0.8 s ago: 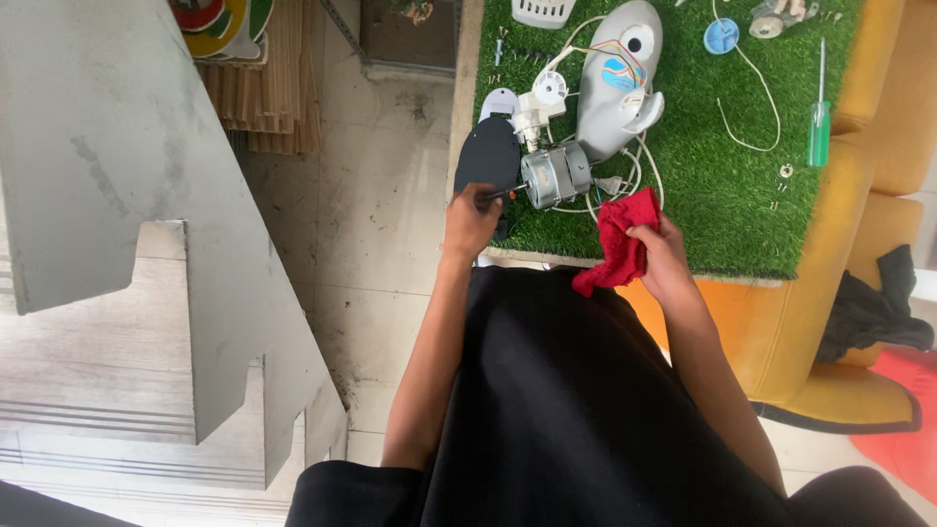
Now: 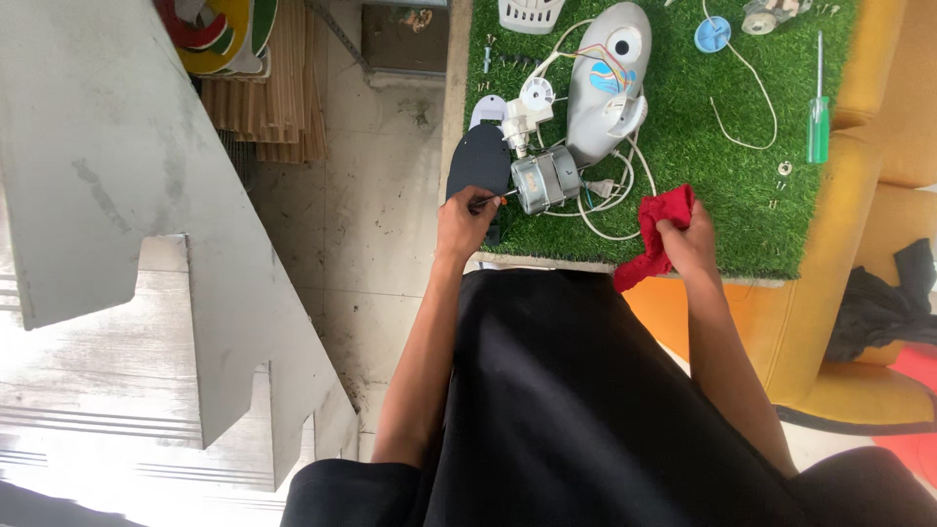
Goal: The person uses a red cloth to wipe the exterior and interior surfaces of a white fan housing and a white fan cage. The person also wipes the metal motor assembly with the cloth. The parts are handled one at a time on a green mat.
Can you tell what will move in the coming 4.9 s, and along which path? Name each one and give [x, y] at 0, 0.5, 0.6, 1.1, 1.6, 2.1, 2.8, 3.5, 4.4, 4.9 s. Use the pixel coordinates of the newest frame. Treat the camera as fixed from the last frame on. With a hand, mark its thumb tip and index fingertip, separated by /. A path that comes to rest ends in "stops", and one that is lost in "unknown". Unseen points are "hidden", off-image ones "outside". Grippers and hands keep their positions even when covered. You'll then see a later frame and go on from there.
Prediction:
red cloth: [657, 231] [660, 239] [659, 241] [656, 239] [696, 250] [704, 239] [691, 271] [718, 349] [727, 327] [749, 292]
metal fan motor assembly: [545, 176] [548, 181] [548, 182] [541, 176] [547, 195] [595, 229] [632, 289] [641, 276] [654, 260] [662, 270]
left hand: [496, 200]/[490, 195] [519, 187]/[497, 162] [538, 186]/[503, 161] [553, 202]/[508, 163] [559, 216]/[515, 188] [595, 252]/[562, 211] [614, 297]/[598, 243] [615, 274]/[612, 231] [650, 264]/[612, 220] [676, 272]/[639, 226]
right hand: [663, 221]/[670, 205] [667, 228]/[673, 212] [667, 229]/[674, 211] [673, 239]/[682, 214] [718, 249]/[723, 228] [727, 236]/[721, 219] [705, 298]/[695, 269] [749, 357]/[723, 344] [769, 335]/[743, 317] [765, 301]/[750, 292]

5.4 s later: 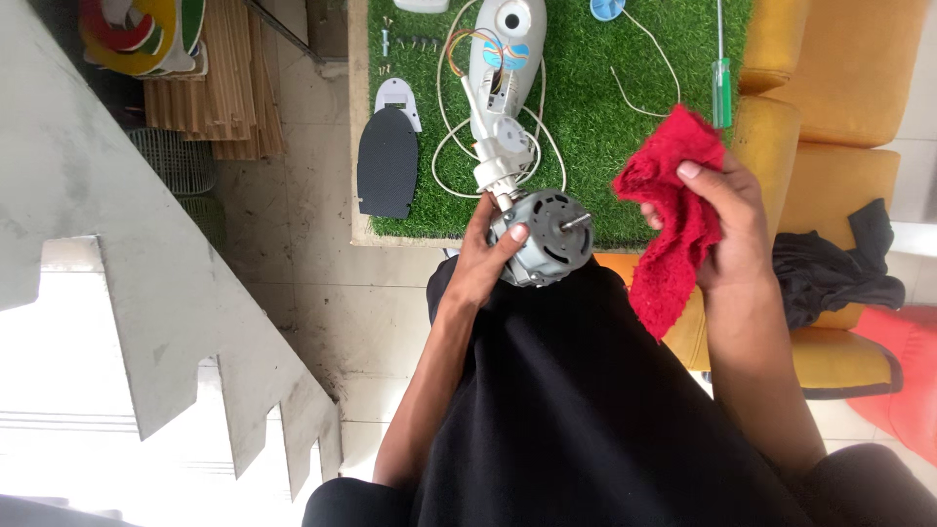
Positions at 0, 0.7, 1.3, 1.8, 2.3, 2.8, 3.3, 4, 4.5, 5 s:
red cloth: [674, 212] [649, 221] [639, 219] [611, 232] [623, 226] [564, 224] [556, 223] [555, 315] [527, 286] [507, 261]
metal fan motor assembly: [542, 234] [543, 237] [540, 240] [537, 237] [539, 236] [546, 264] [540, 264] [541, 229] [512, 218] [494, 212]
left hand: [525, 231]/[510, 186] [516, 230]/[502, 191] [512, 231]/[497, 200] [506, 216]/[503, 203] [519, 218]/[504, 197] [512, 243]/[514, 205] [489, 237]/[533, 210] [500, 202]/[499, 180] [474, 183]/[479, 187] [450, 170]/[463, 174]
right hand: [688, 168]/[673, 147] [670, 184]/[635, 165] [644, 194]/[631, 172] [605, 218]/[604, 195] [615, 208]/[618, 196] [604, 233]/[559, 220] [606, 220]/[555, 209] [587, 314]/[574, 286] [544, 308]/[509, 271] [513, 284]/[495, 251]

